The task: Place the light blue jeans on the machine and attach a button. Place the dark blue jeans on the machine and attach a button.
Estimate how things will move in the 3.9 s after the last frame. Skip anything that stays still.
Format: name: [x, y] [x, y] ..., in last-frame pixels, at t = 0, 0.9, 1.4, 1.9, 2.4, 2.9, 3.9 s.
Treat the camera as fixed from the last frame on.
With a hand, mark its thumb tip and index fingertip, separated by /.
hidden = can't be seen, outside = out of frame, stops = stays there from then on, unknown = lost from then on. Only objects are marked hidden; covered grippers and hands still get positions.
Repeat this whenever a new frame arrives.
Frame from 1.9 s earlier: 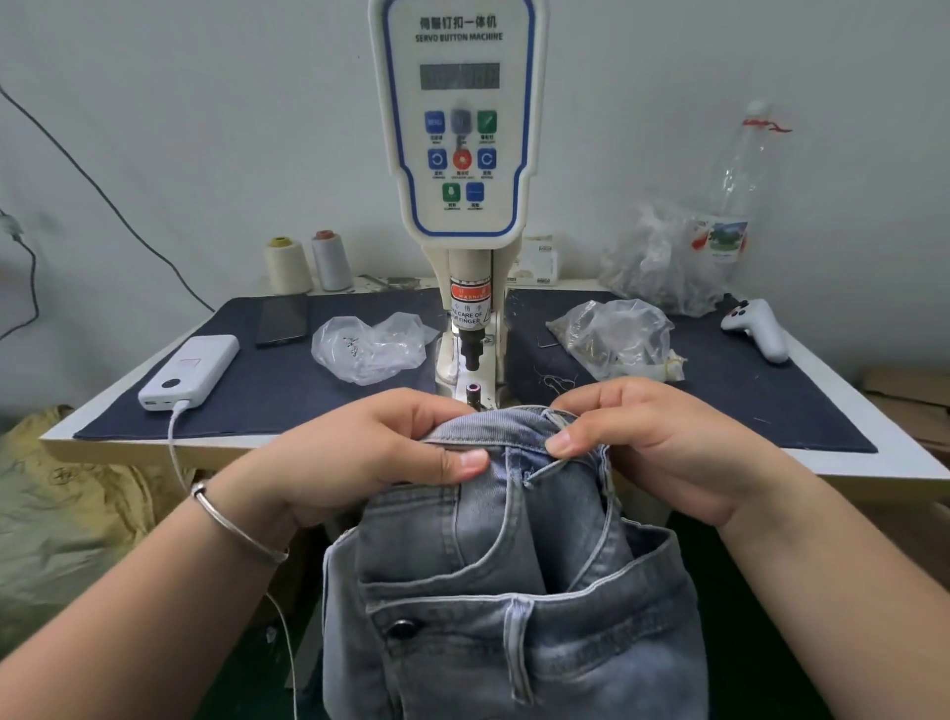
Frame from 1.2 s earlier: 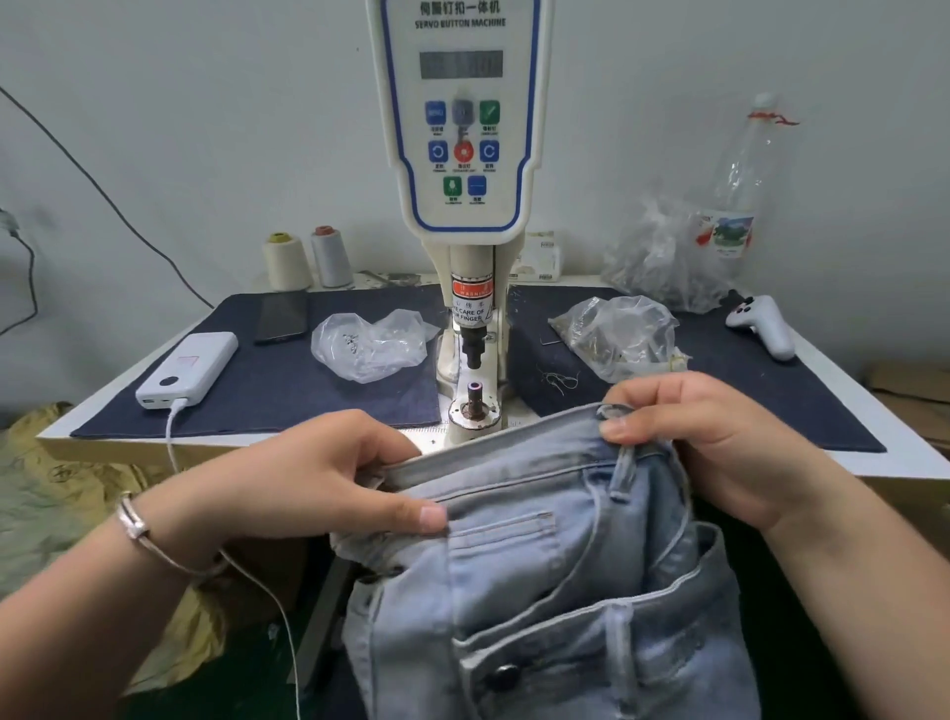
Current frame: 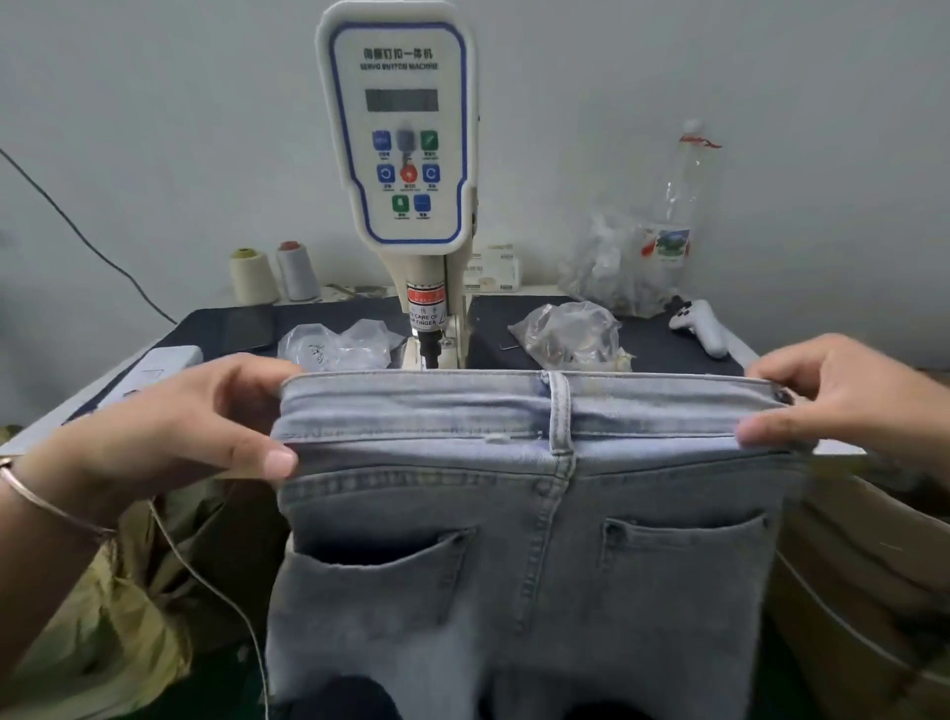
light blue denim shorts: [527, 534] [447, 554] outside hidden outside outside hidden
left hand: [297, 477]/[347, 445] [213, 457]/[260, 399] unknown
right hand: [732, 446]/[737, 427] [655, 379]/[643, 349] unknown

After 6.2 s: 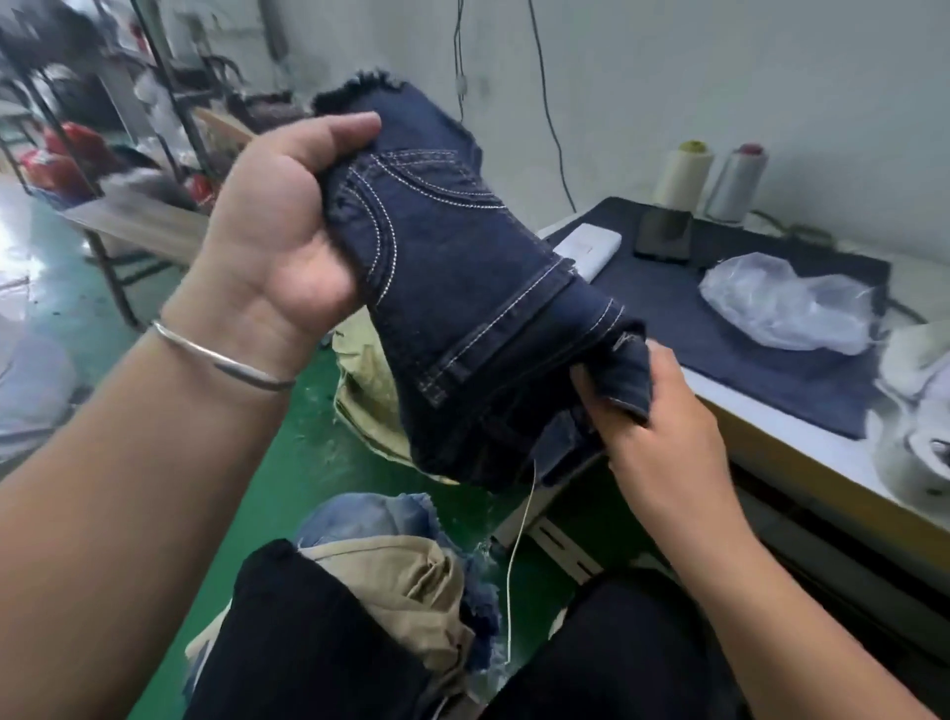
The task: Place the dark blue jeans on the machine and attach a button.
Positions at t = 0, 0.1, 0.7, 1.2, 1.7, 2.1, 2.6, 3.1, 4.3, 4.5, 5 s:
dark blue denim shorts: [468, 297] [512, 302] [863, 653] hidden hidden outside hidden outside [732, 441] stops
right hand: [566, 373]/[588, 348] [626, 362]/[617, 441] [861, 468]/[817, 391] unknown

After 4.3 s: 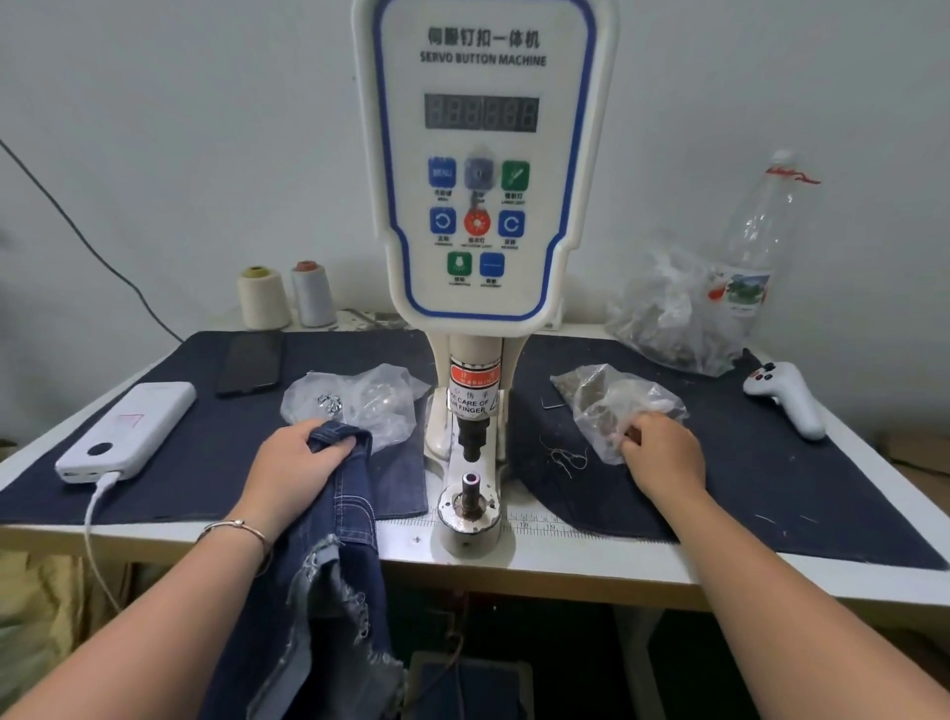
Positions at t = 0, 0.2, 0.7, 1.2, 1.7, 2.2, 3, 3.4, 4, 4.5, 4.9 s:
dark blue denim shorts: [319, 586] [320, 586] [324, 577] [318, 587] [323, 595] [324, 594] [322, 583] [326, 590] [304, 579] [300, 571] [300, 572]
small brass button cap: hidden hidden hidden [501, 432] [479, 455] [479, 455] [474, 461] hidden hidden hidden hidden
left hand: [351, 438]/[350, 441] [350, 438]/[350, 439] [350, 438]/[349, 443] [350, 436]/[350, 442] [350, 436]/[349, 440] [351, 436]/[350, 440] [350, 436]/[349, 444] [349, 438]/[348, 442] [311, 455]/[300, 471] stops
right hand: [624, 434]/[620, 438] [633, 432]/[626, 437] [664, 413]/[660, 417] [495, 438]/[499, 440] [466, 459]/[471, 469] [468, 460]/[464, 468] [473, 473]/[469, 460] [479, 492]/[459, 482] [341, 398]/[327, 395] [343, 393]/[338, 387] [342, 392]/[346, 382]

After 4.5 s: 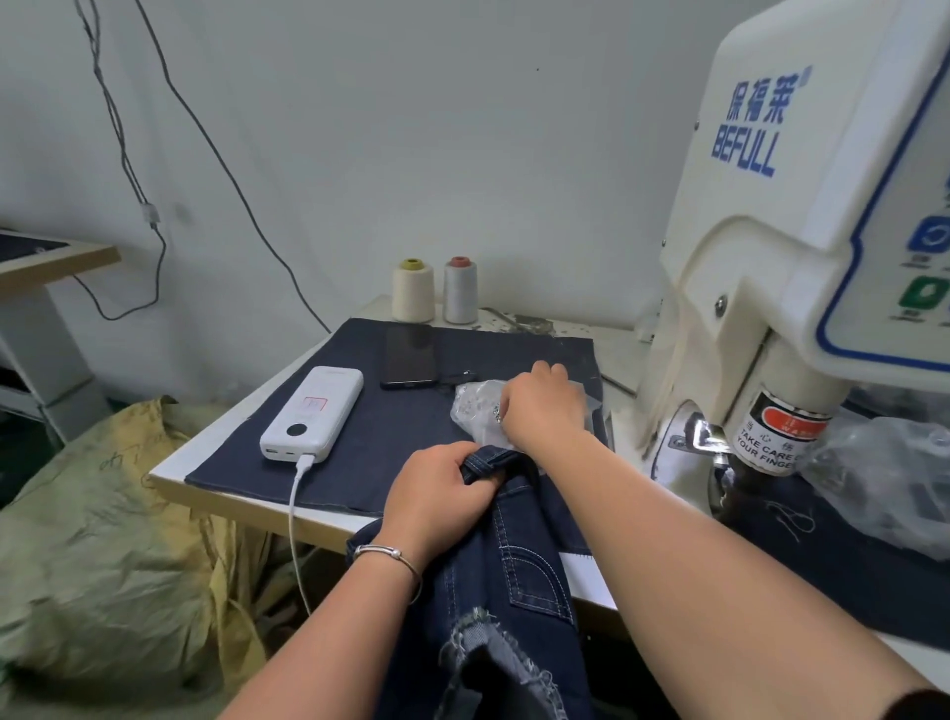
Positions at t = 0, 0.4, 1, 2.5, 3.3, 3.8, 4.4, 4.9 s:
dark blue denim shorts: [490, 594] [491, 595] [493, 600] [477, 620] [484, 644] outside outside [758, 715]
left hand: [497, 463]/[482, 482] [498, 462]/[482, 482] [497, 462]/[477, 484] [495, 468]/[494, 471] [502, 478]/[500, 494] outside [786, 699]/[767, 716] [664, 469]/[628, 529]
right hand: [519, 402]/[508, 394] [513, 400]/[512, 389] [516, 398]/[505, 394] [716, 525]/[727, 526] [793, 540]/[796, 546] outside/[726, 629] [915, 686]/[845, 649] [775, 530]/[779, 550]

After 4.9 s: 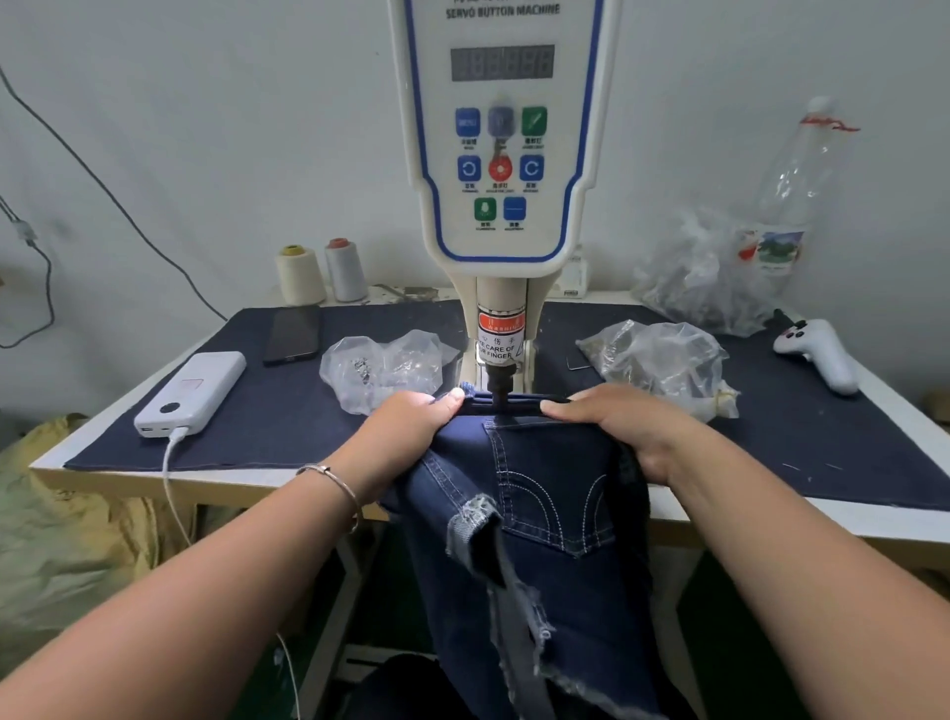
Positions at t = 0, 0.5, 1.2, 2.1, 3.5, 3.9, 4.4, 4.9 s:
dark blue denim shorts: [527, 549] [518, 539] [512, 541] [514, 555] [517, 555] [514, 543] [457, 585] [475, 613]
small brass button cap: hidden hidden hidden hidden [501, 424] [484, 425] [435, 496] hidden
left hand: [463, 384]/[441, 437] [475, 399]/[422, 424] [462, 414]/[455, 417] [459, 418]/[442, 432] [466, 411]/[451, 434] [458, 398]/[444, 431] [417, 431]/[382, 455] [391, 498]/[437, 493]
right hand: [535, 414]/[543, 429] [538, 400]/[582, 431] [548, 394]/[578, 436] [568, 419]/[581, 448] [573, 400]/[582, 427] [561, 371]/[574, 409] [567, 532]/[561, 523] [572, 555]/[497, 517]

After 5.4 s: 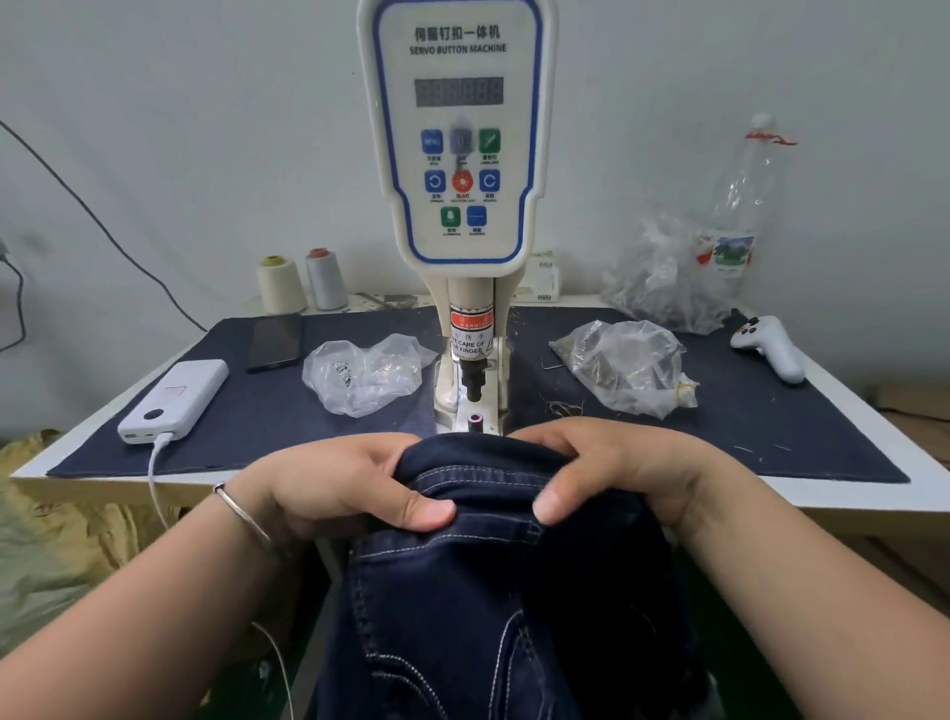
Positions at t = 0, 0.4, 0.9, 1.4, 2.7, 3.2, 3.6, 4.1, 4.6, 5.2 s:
dark blue denim shorts: [505, 586] [434, 553] [368, 500] [360, 504] [365, 518] stops
small brass button cap: hidden hidden hidden hidden hidden hidden hidden [570, 407] [475, 405] [472, 403]
left hand: [462, 529]/[496, 509] [424, 458]/[432, 470] [371, 390]/[366, 403] [357, 396]/[356, 414] stops
right hand: [536, 519]/[477, 494] [516, 446]/[526, 422] [636, 377]/[621, 394] [614, 382]/[616, 380] [638, 375]/[636, 378] [598, 397]/[597, 391] [586, 416]/[586, 404] [579, 415]/[568, 405] [474, 409]/[481, 397] [481, 409]/[490, 393]

